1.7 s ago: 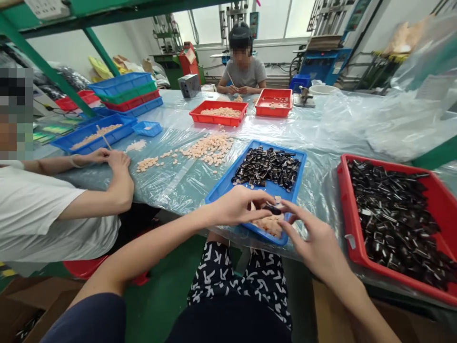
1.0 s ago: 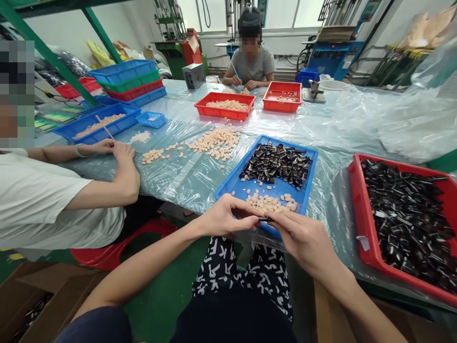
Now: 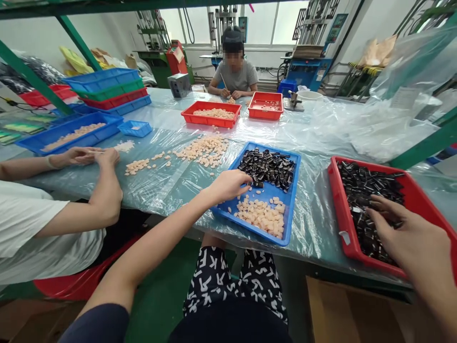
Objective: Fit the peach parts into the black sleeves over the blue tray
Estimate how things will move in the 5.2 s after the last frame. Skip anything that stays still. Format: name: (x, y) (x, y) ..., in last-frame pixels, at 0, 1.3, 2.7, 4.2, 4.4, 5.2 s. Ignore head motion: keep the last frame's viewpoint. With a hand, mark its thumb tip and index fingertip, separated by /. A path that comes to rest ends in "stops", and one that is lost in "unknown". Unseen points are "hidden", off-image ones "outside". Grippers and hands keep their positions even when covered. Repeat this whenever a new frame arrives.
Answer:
left hand: (247, 188)/(249, 185) (245, 234)/(259, 231) (253, 178)/(253, 177) (245, 233)/(252, 231) (250, 235)/(258, 231) (240, 199)/(244, 197)
right hand: (363, 207)/(368, 199) (261, 231)/(253, 228) (312, 230)/(305, 223) (261, 234)/(251, 228) (268, 235)/(256, 231) (367, 214)/(376, 198)

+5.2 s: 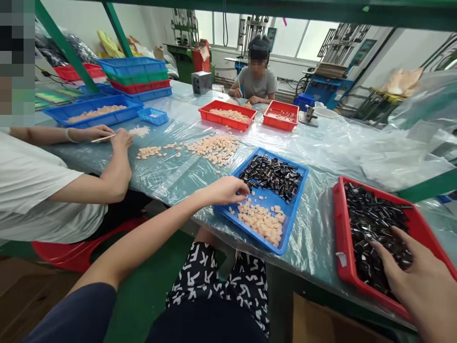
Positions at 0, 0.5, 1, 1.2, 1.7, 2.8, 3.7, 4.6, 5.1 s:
black sleeve: (241, 191) (273, 202) (270, 220) (271, 221) (266, 220) (300, 212) hidden hidden hidden
black sleeve: hidden hidden hidden hidden hidden hidden (267, 206) (268, 223) (265, 221)
left hand: (243, 200)/(247, 199) (275, 210)/(272, 203) (272, 228)/(275, 217) (272, 227)/(272, 219) (261, 220)/(269, 220) (236, 199)/(242, 202) (263, 207)/(265, 206) (266, 224)/(270, 223) (261, 223)/(265, 224)
right hand: (370, 239)/(382, 224) (307, 234)/(302, 220) (280, 229)/(270, 213) (279, 227)/(269, 216) (276, 225)/(266, 217) (304, 219)/(300, 212) (303, 238)/(295, 227) (273, 227)/(268, 223) (270, 225)/(262, 221)

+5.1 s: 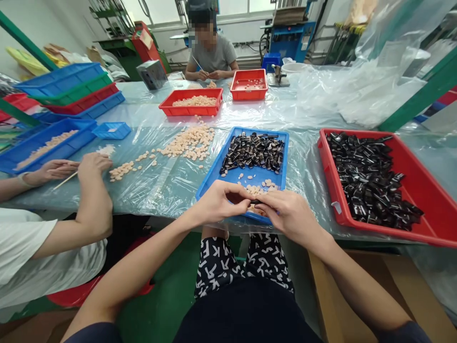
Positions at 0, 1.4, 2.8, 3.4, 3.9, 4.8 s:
black sleeve: (254, 201) (333, 179) hidden hidden hidden hidden
black sleeve: hidden hidden (258, 190) (263, 212) (254, 226) (239, 197)
left hand: (249, 205)/(255, 204) (222, 189)/(224, 186) (261, 184)/(263, 180) (265, 219)/(268, 212) (244, 244)/(247, 233) (230, 203)/(239, 196)
right hand: (259, 203)/(252, 201) (333, 185)/(328, 179) (264, 197)/(261, 179) unknown

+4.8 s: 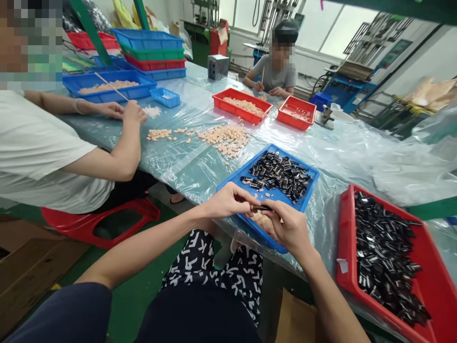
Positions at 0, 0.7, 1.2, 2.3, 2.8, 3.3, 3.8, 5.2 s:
black sleeve: (261, 207) (268, 196) (277, 198) (272, 201) (311, 210) hidden hidden hidden
black sleeve: hidden hidden hidden hidden hidden hidden (277, 183) (286, 203)
left hand: (251, 209)/(261, 206) (255, 196)/(267, 196) (269, 197)/(274, 194) (264, 199)/(271, 197) (246, 187)/(253, 187) (254, 184)/(257, 181) (280, 190)/(279, 188) (279, 203)/(280, 204)
right hand: (266, 210)/(259, 205) (274, 200)/(269, 197) (280, 201)/(275, 194) (276, 204)/(273, 199) (315, 214)/(309, 205) (378, 249)/(389, 231) (320, 222)/(311, 214) (294, 209)/(285, 199)

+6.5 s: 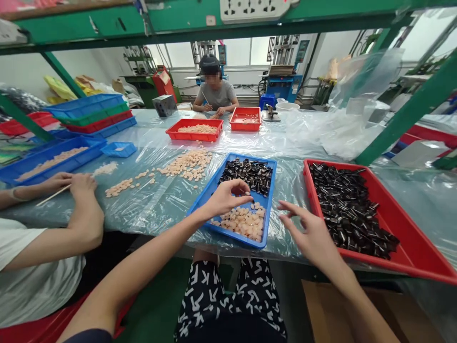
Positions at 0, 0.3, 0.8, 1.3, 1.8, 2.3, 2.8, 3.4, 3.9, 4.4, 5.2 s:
black sleeve: (243, 192) (255, 205) (243, 203) (251, 202) (263, 200) hidden hidden hidden hidden hidden hidden
black sleeve: hidden hidden hidden hidden hidden hidden (238, 206) (234, 207) (276, 197) hidden hidden
left hand: (251, 199)/(248, 195) (254, 208)/(255, 206) (237, 208)/(245, 206) (219, 193)/(227, 190) (219, 193)/(220, 196) (233, 197)/(235, 197) (235, 208)/(241, 204) (228, 213)/(233, 210) (219, 199)/(229, 197) (264, 189)/(267, 181) (237, 202)/(237, 200)
right hand: (281, 215)/(279, 203) (260, 209)/(252, 205) (259, 205)/(246, 204) (256, 205)/(252, 202) (261, 204)/(264, 201) (317, 202)/(318, 195) (235, 210)/(230, 206) (238, 211)/(232, 206) (280, 203)/(276, 197) (322, 232)/(321, 216) (240, 208)/(235, 204)

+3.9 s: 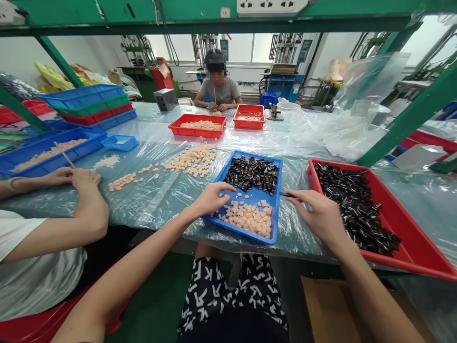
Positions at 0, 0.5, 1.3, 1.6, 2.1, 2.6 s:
black sleeve: hidden hidden (251, 198) (251, 205) (242, 211) (247, 209)
left hand: (228, 196)/(238, 194) (270, 187)/(273, 180) (249, 198)/(248, 197) (249, 208)/(252, 205) (233, 213)/(243, 214) (240, 213)/(249, 212)
right hand: (291, 201)/(286, 195) (332, 230)/(330, 214) (251, 205)/(245, 201) (256, 210)/(250, 207) (249, 213)/(246, 210) (253, 212)/(249, 208)

